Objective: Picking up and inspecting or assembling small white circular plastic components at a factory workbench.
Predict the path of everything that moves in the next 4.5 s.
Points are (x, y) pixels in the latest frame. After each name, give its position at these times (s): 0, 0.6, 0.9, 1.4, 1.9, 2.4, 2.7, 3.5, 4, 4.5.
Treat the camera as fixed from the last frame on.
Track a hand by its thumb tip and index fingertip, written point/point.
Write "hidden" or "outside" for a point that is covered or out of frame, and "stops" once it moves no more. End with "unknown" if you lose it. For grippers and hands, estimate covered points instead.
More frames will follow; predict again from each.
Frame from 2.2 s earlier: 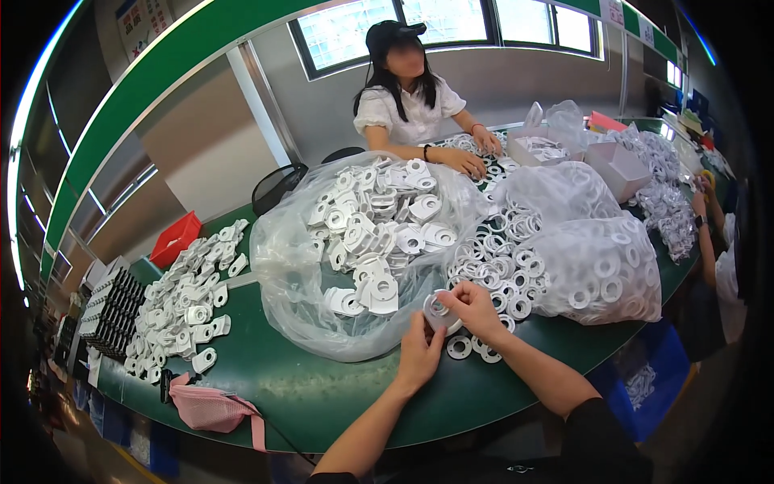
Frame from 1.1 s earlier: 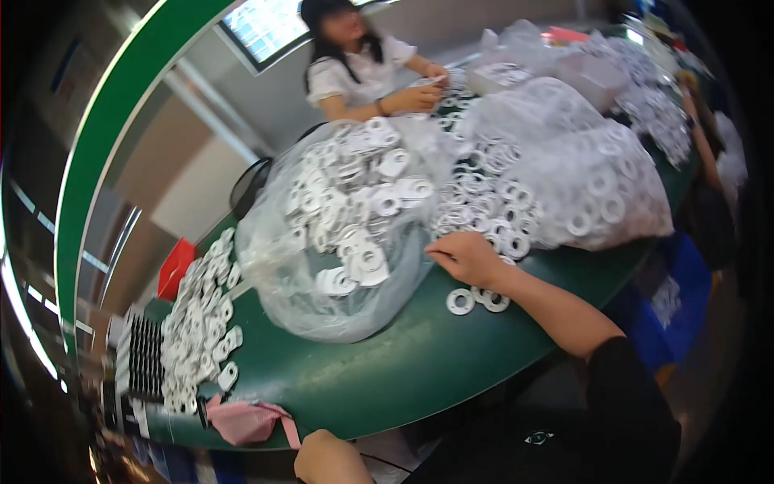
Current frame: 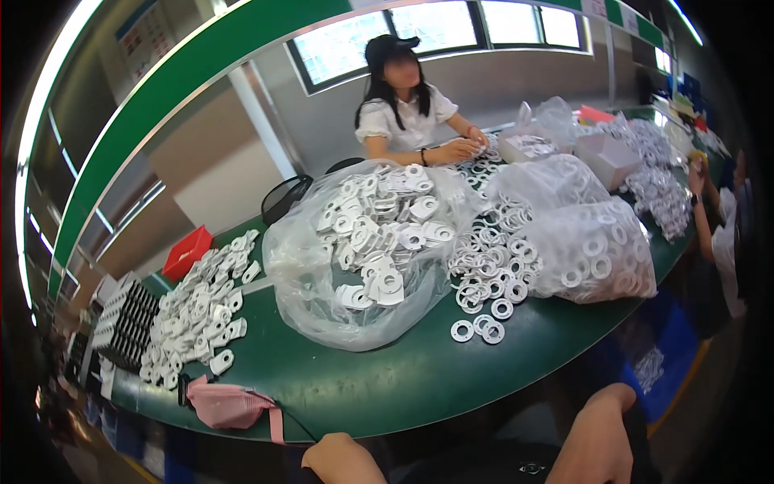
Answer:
white plastic plate with round hole: (389, 286) (389, 286) (388, 277) (398, 287) (440, 322) (437, 318) (441, 317) (435, 309) (440, 314) (449, 324)
white plastic ring: (462, 330) (462, 330) (461, 330) (454, 291) (428, 311) (434, 312) (439, 309) (433, 302) (440, 307) (450, 318)
thin white plastic ring: hidden hidden hidden hidden hidden (473, 287) (458, 261) (435, 299) (441, 304) (450, 316)
left hand: (377, 363)/(371, 349) (445, 351)/(443, 341) (407, 283)/(388, 266) (400, 294)/(384, 266) (426, 308)/(440, 301) (432, 310)/(443, 308) (442, 313)/(446, 305) (432, 313)/(437, 296) (443, 315)/(443, 301) (440, 310)/(443, 312)

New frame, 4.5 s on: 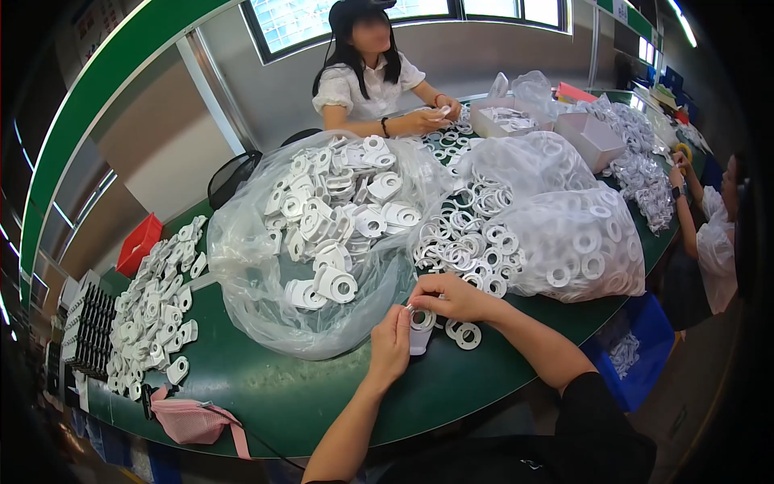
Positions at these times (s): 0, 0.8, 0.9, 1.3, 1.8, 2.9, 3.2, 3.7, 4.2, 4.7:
white plastic plate with round hole: (418, 328) (417, 306) (416, 319) (422, 322) (411, 303) hidden hidden hidden hidden hidden
white plastic plate with round hole: (337, 286) (337, 286) (337, 286) (337, 286) (337, 286) (337, 286) (340, 293) (404, 310) (389, 312) (399, 311)
white plastic ring: (420, 318) (410, 302) (410, 318) (416, 321) (407, 295) hidden hidden hidden hidden hidden
thin white plastic ring: (420, 317) (410, 302) (410, 318) (416, 321) (407, 295) hidden hidden hidden hidden hidden
white plastic ring: (468, 335) (468, 335) (468, 335) (468, 335) (468, 335) (460, 337) (435, 313) (400, 299) (383, 302) (393, 301)
left hand: (408, 311)/(411, 311) (396, 307)/(407, 301) (383, 306)/(407, 313) (402, 311)/(409, 321) (420, 315)/(403, 303) (318, 293)/(300, 269) (344, 297)/(325, 277) (393, 306)/(394, 289) (380, 300)/(385, 294) (403, 314)/(397, 293)
right hand: (417, 306)/(415, 305) (417, 286)/(411, 289) (411, 305)/(404, 303) (414, 308)/(408, 307) (416, 283)/(413, 288) (456, 337)/(450, 330) (440, 311)/(441, 304) (418, 316)/(418, 311) (448, 310)/(443, 303) (443, 292)/(445, 286)

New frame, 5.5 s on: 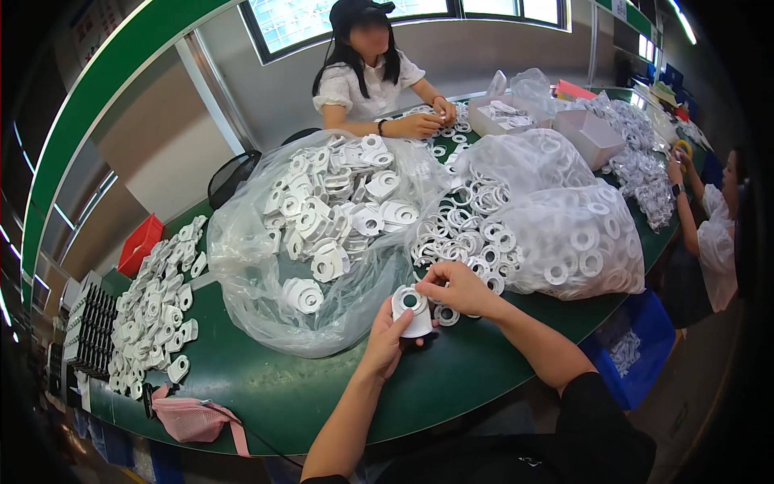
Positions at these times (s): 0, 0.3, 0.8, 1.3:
white plastic plate with round hole: (411, 312) (408, 312) (413, 316) (418, 329)
white plastic ring: (410, 301) (406, 301) (411, 307) (418, 317)
thin white plastic ring: (411, 300) (408, 301) (411, 307) (418, 317)
left hand: (413, 313)/(411, 291) (410, 311)/(407, 289) (417, 312)/(412, 295) (405, 309)/(407, 319)

